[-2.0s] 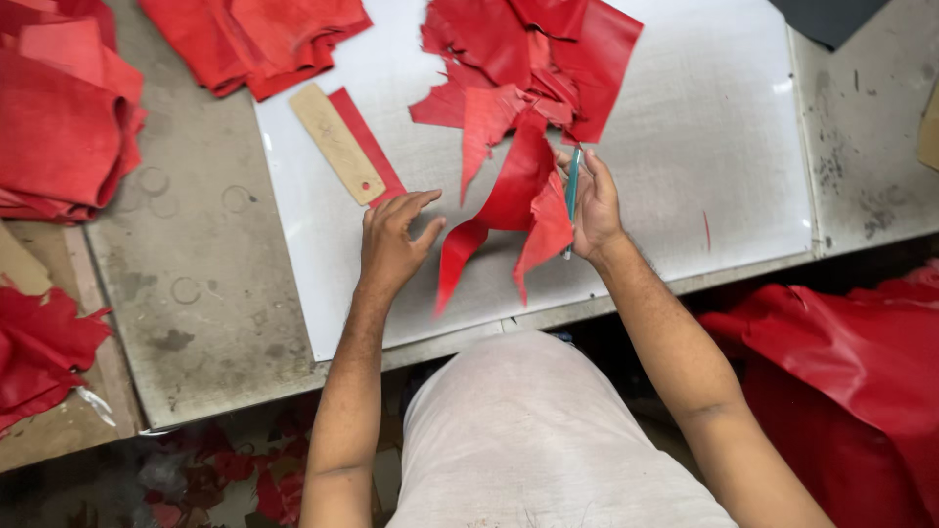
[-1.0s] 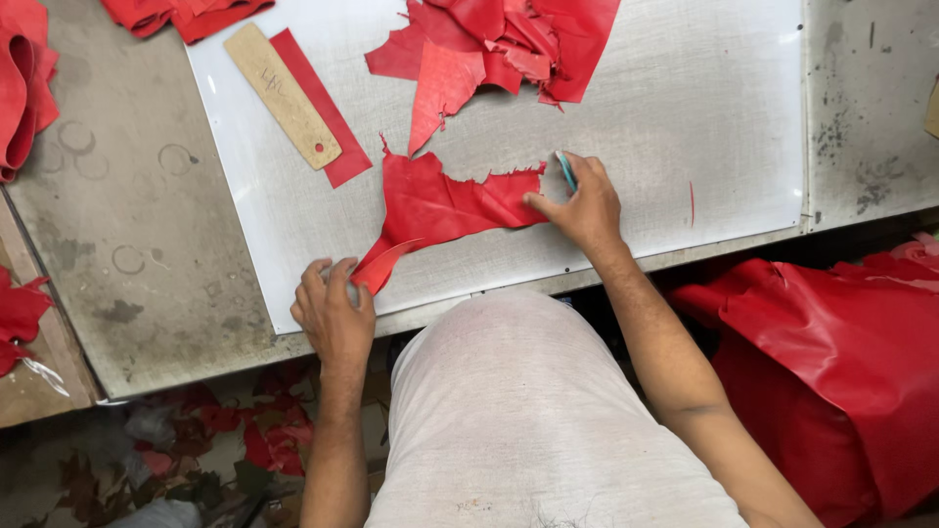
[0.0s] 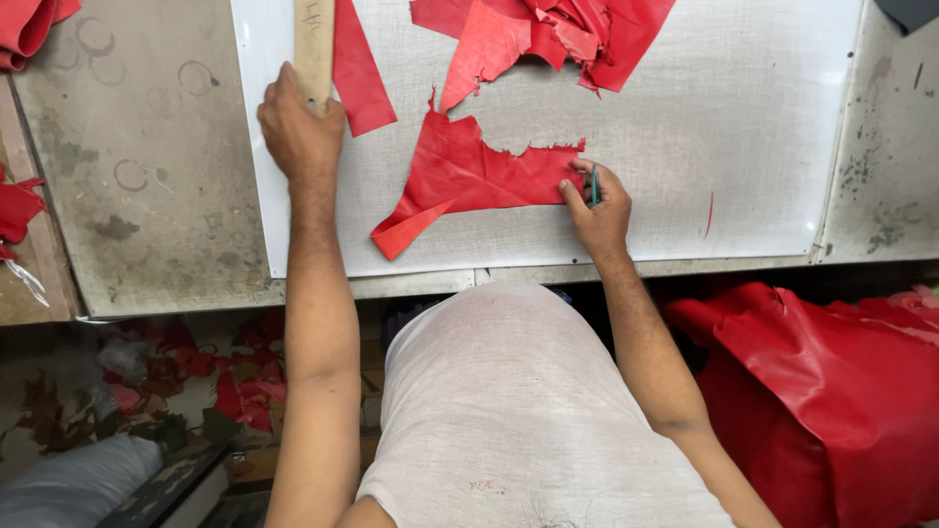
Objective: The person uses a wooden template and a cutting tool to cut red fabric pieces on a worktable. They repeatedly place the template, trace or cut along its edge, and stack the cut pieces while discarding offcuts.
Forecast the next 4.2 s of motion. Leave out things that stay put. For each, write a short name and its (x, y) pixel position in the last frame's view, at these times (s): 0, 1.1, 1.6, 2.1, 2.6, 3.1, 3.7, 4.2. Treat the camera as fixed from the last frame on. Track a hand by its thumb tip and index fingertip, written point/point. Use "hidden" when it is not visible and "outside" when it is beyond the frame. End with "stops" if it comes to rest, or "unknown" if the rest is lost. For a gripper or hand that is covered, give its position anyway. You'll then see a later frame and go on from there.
wooden template: (314, 51) (500, 191) (505, 196) (500, 194) (530, 199) (487, 195) (513, 193) (509, 218)
teal cutting knife: (594, 185) (588, 199) (573, 203) (559, 140) (461, 125) (459, 173) (604, 184) (587, 241)
red fabric scrap with long pointed tail: (469, 173) (466, 169) (463, 170) (453, 167) (444, 179) (447, 170) (475, 163) (465, 189)
left hand: (329, 102)/(283, 68) (528, 261)/(513, 214) (434, 246)/(401, 222) (524, 251)/(507, 210) (531, 253)/(517, 211) (528, 249)/(512, 209) (554, 234)/(545, 192) (548, 217)/(558, 179)
right hand: (561, 182)/(572, 162) (559, 205)/(566, 182) (541, 213)/(550, 177) (565, 158)/(558, 129) (471, 192)/(444, 202) (486, 188)/(453, 171) (601, 198)/(600, 170) (585, 256)/(586, 234)

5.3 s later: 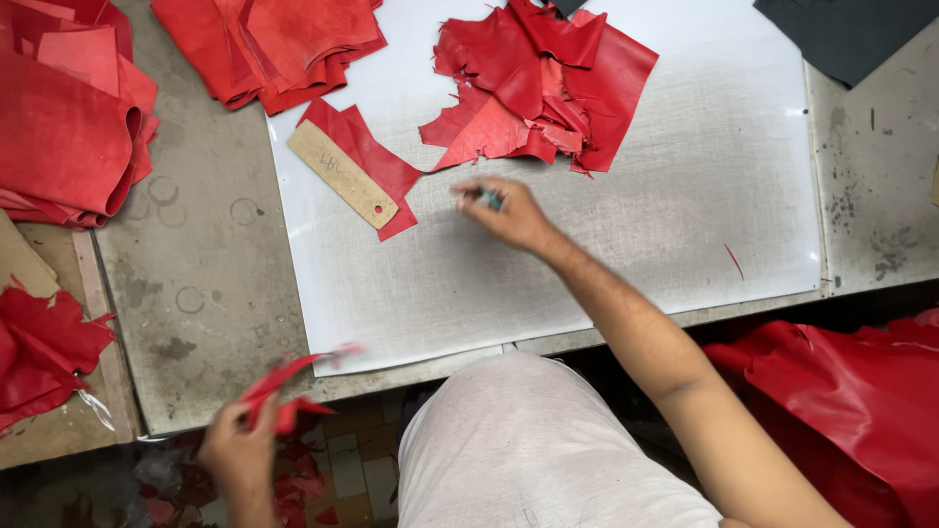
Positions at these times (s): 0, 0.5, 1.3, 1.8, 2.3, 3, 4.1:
teal cutting knife: (489, 199) (461, 152) (495, 313) (571, 207) (633, 228) (636, 239) (654, 254)
long ragged red fabric scrap: (502, 66) (502, 66) (417, 208) (447, 249) (500, 234) (496, 247) (484, 258)
left hand: (265, 404)/(252, 411) (298, 344)/(293, 336) (411, 250)/(410, 249) (389, 306)/(381, 292) (401, 273)/(381, 282) (465, 282)/(433, 247) outside
right hand: (457, 205)/(451, 189) (470, 165)/(453, 119) (468, 324)/(448, 303) (541, 185)/(548, 187) (596, 232)/(604, 229) (615, 233)/(627, 243) (628, 227)/(628, 230)

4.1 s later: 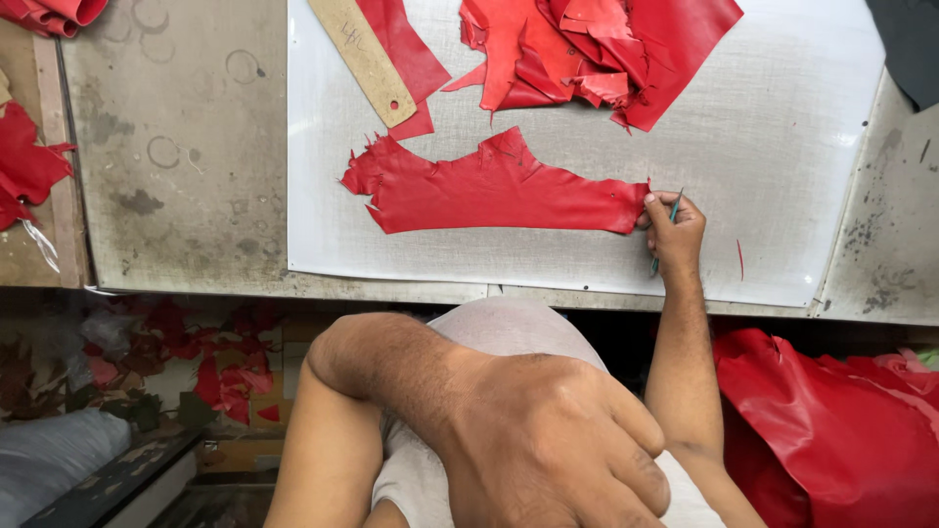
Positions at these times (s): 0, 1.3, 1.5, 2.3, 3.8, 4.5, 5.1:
wooden template: (362, 59) (481, 131) (573, 197) (558, 198) (577, 187) (619, 213) (380, 49)
teal cutting knife: (668, 227) (728, 227) (656, 231) (606, 186) (679, 181) (665, 258) (621, 247)
long ragged red fabric scrap: (491, 191) (527, 172) (512, 173) (481, 176) (492, 180) (480, 192) (425, 157)
left hand: outside/(612, 518) (442, 170)/(447, 152) (536, 224)/(552, 199) (567, 259)/(564, 212) (588, 242)/(573, 211) (604, 222)/(610, 196) (378, 17)/outside
right hand: (649, 193)/(648, 197) (707, 214)/(705, 198) (637, 230)/(640, 211) (611, 201)/(606, 172) (691, 203)/(677, 182) (659, 273)/(669, 252) (599, 244)/(607, 223)

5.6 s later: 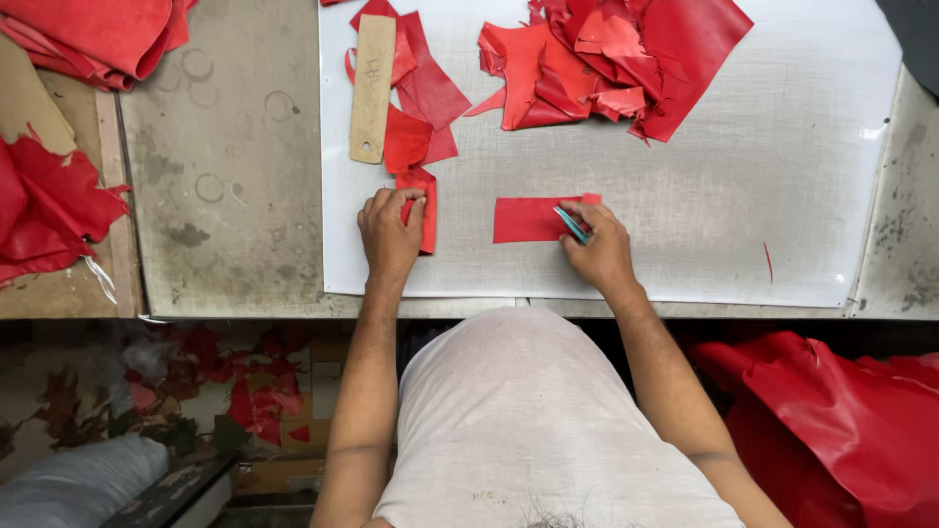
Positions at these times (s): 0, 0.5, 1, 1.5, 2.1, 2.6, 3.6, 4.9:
teal cutting knife: (572, 224) (491, 149) (489, 159) (603, 77) (670, 192) (618, 228) (538, 236) (617, 197)
long ragged red fabric scrap: (411, 169) (291, 226) (182, 434) hidden hidden hidden hidden hidden
wide jagged red fabric scrap: (602, 51) (602, 51) (602, 51) (588, 93) (567, 173) (554, 159) (425, 309) (486, 202)
rectangular red fabric strip: (543, 219) (545, 247) (493, 208) (393, 69) stops
left hand: (428, 212)/(422, 204) (257, 248)/(227, 217) (73, 453)/(48, 455) (284, 284)/(281, 278) (479, 194)/(467, 152) (524, 180)/(491, 185) (378, 316)/(382, 262) (395, 247)/(365, 224)
right hand: (560, 245)/(562, 207) (473, 176)/(483, 167) (477, 166)/(481, 153) (580, 79)/(594, 82) (671, 147)/(663, 147) (592, 229)/(597, 213) (509, 274)/(498, 248) (579, 205)/(587, 201)

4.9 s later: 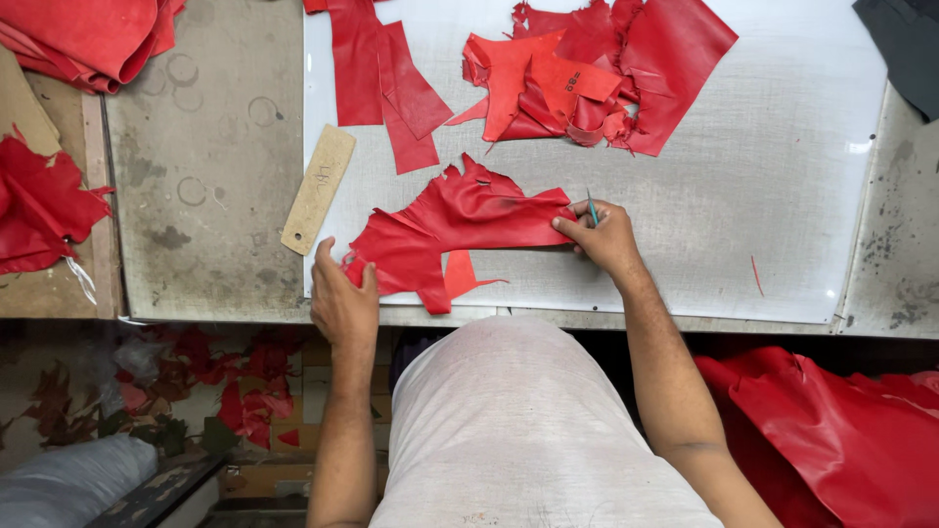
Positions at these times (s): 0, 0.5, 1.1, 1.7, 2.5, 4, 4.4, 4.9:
wooden template: (318, 188) (318, 188) (318, 188) (472, 177) (521, 233) (527, 240) (529, 248) (580, 267)
teal cutting knife: (593, 213) (595, 238) (642, 257) (640, 247) (608, 256) (616, 230) (603, 255) (649, 300)
wide jagged red fabric scrap: (458, 223) (484, 225) (492, 219) (492, 219) (474, 214) (475, 223) (497, 226) (485, 239)
left hand: (368, 265)/(335, 242) (513, 289)/(491, 221) (380, 229)/(368, 202) (418, 226)/(420, 208) (518, 281)/(508, 243) (546, 298)/(536, 256) (567, 275)/(576, 241) (567, 282)/(570, 255)
right hand: (555, 220)/(564, 216) (583, 232)/(594, 217) (633, 238)/(621, 224) (630, 239)/(616, 231) (585, 252)/(589, 242) (638, 246)/(608, 226) (599, 262)/(603, 240) (630, 294)/(648, 269)

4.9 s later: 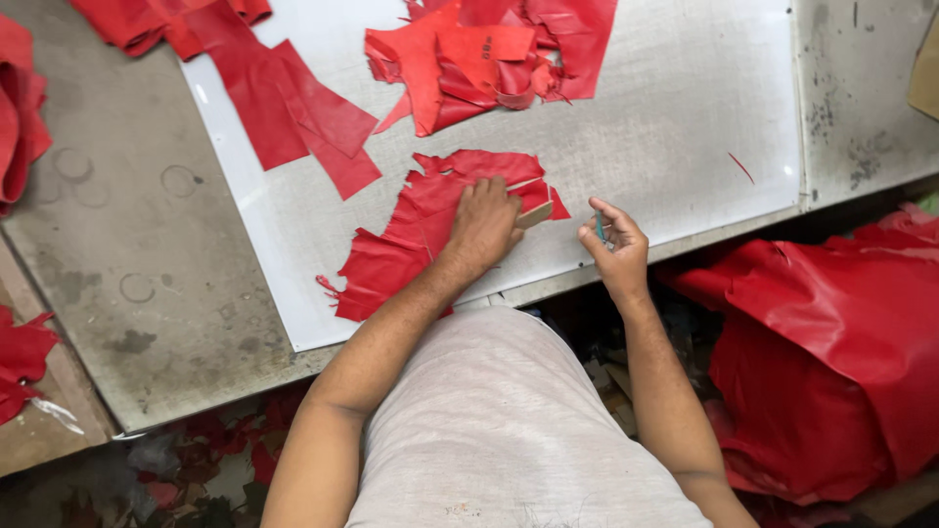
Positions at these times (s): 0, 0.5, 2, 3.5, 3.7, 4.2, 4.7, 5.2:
wooden template: (525, 217) (473, 189) (257, 130) stops
teal cutting knife: (600, 229) (540, 211) (423, 88) hidden (538, 210) (517, 187) (448, 180) (502, 233)
wide jagged red fabric scrap: (425, 217) (380, 249) (84, 496) hidden hidden hidden hidden hidden
small red fabric scrap with orange underside: (445, 59) (445, 59) (393, 73) (457, 171) (434, 224) (416, 212) (422, 219) (428, 216)
rectangular red fabric strip: hidden (486, 125) (273, 99) stops
left hand: (518, 236)/(513, 208) (472, 165)/(472, 139) (148, 435)/(97, 446) (440, 162)/(416, 156) (396, 229)/(382, 215) (375, 231)/(340, 209) (414, 184)/(391, 178) (436, 185)/(413, 177)
right hand: (581, 228)/(591, 199) (546, 225)/(505, 178) (410, 114)/(418, 88) (491, 192)/(498, 190) (497, 217)/(509, 213) (492, 199)/(505, 188) (444, 190)/(432, 169) (517, 252)/(500, 232)

